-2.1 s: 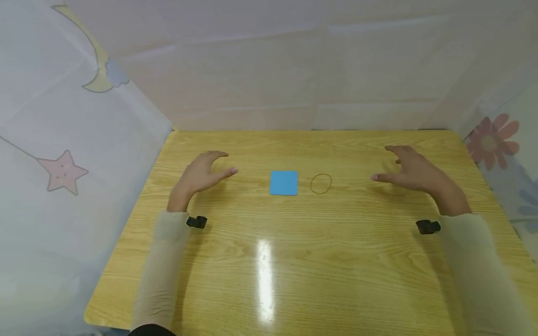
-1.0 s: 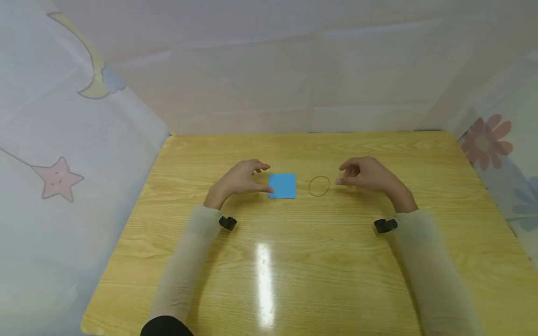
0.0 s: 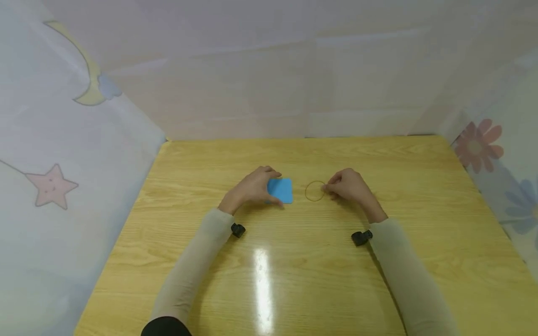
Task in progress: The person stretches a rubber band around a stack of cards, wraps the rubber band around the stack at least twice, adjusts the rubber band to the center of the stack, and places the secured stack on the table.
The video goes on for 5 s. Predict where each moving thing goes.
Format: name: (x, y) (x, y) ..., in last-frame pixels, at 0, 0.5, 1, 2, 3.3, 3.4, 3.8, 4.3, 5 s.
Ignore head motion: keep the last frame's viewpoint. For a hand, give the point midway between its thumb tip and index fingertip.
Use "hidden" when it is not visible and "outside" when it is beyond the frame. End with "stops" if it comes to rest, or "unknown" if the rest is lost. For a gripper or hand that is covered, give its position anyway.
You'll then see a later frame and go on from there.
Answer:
stack of blue square cards: (279, 191) (280, 191) (280, 190) (280, 193) (278, 188) (279, 188) (278, 186) (278, 183) (276, 180)
left hand: (288, 191) (288, 192) (287, 192) (286, 193) (285, 185) (285, 183) (283, 178) (280, 177) (275, 174)

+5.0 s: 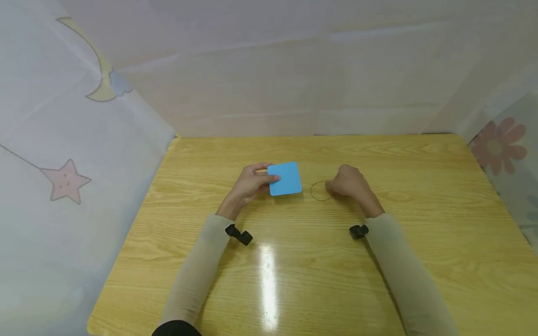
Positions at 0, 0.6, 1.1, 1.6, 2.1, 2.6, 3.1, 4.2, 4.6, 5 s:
stack of blue square cards: (285, 178) (289, 181) (292, 185) (295, 186) (298, 186) (298, 184) (299, 184) (294, 173) (292, 169) (292, 170)
thin tan rubber band: (321, 190) (326, 179) (321, 174) (315, 174) (312, 173) (310, 175) (308, 174) (305, 168) stops
left hand: (283, 172) (289, 176) (293, 179) (293, 180) (297, 181) (297, 178) (298, 179) (293, 170) stops
right hand: (341, 189) (337, 174) (331, 172) (328, 168) (326, 168) (320, 176) (319, 175) (319, 177) (315, 178) (312, 182)

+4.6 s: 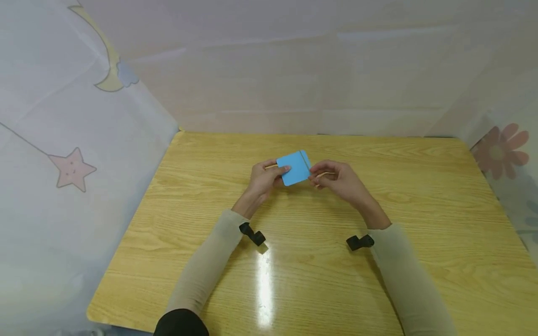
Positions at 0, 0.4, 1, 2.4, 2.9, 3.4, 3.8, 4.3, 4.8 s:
right hand: (318, 176) (314, 180) (314, 181) (321, 180) (315, 189) (305, 204) (314, 177) (335, 164) (328, 169)

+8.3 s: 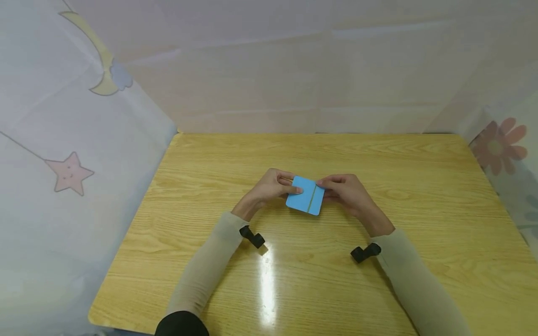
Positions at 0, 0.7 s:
left hand: (307, 185) (311, 196)
right hand: (323, 184) (322, 195)

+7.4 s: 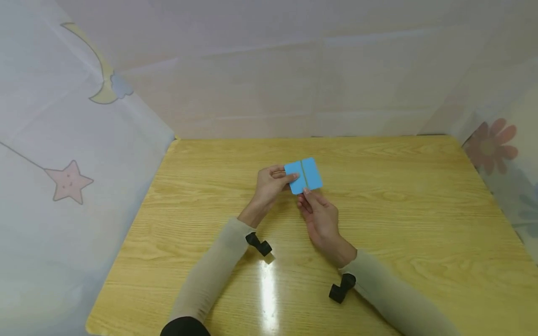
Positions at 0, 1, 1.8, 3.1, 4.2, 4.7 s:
stack of blue square cards: (303, 175) (302, 174) (306, 176) (291, 181) (297, 190) (300, 191)
thin tan rubber band: (304, 175) (303, 174) (306, 176) (293, 180) (298, 191) (299, 192)

